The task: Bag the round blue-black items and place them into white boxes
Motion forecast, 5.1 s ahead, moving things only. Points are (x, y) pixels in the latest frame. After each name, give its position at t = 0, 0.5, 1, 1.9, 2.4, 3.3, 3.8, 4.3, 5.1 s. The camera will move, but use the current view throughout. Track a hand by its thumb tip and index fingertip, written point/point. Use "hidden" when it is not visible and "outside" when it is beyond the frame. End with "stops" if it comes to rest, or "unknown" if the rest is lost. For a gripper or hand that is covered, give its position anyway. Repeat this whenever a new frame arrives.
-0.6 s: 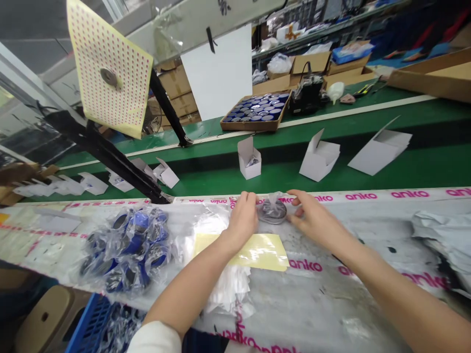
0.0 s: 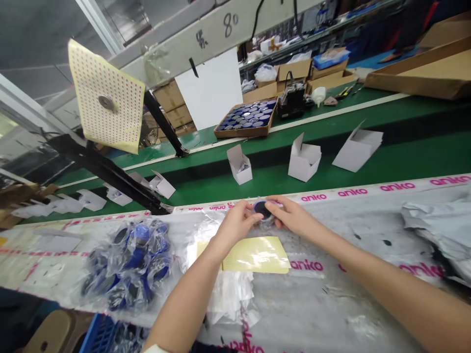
round blue-black item: (262, 210) (257, 207) (253, 210) (227, 171) (223, 174) (209, 178) (201, 180) stops
clear plastic bag: (263, 215) (259, 214) (250, 211) (226, 171) (223, 175) (209, 177) (201, 179) stops
bagged round blue-black item: (141, 233) (141, 233) (141, 233) (141, 233) (141, 233) (141, 233) (145, 237) (216, 206) (269, 162)
left hand: (262, 214)/(254, 212) (250, 205)/(249, 208) (240, 205)/(242, 205) (238, 208)/(239, 209) (239, 210)/(241, 210) (242, 213)/(241, 213) (236, 205)/(236, 205) (211, 197)/(222, 197) (246, 209)/(247, 208)
right hand: (264, 203)/(264, 202) (261, 204)/(260, 203) (253, 219)/(246, 203) (224, 173)/(227, 165) (228, 181)/(223, 172) (199, 194)/(201, 190) (150, 246)/(135, 237) (215, 222)/(209, 196) (264, 168)/(260, 158)

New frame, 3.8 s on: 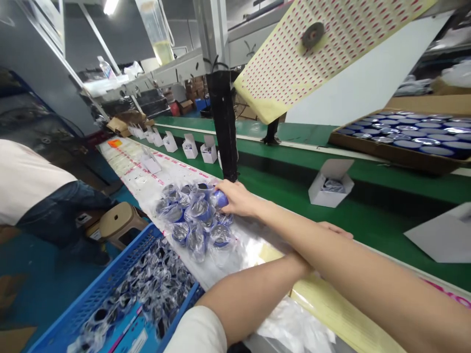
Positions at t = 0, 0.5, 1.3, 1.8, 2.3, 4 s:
bagged round blue-black item: (219, 199) (353, 228) outside (449, 222) (424, 225) (457, 215)
left hand: (355, 237)/(349, 237) (326, 209)/(332, 215) (402, 263)/(379, 255) (380, 271)/(376, 262) (351, 236)/(344, 233) (281, 169)/(280, 177)
right hand: (222, 210)/(213, 193) (359, 252)/(345, 209) (459, 223)/(455, 201) unknown

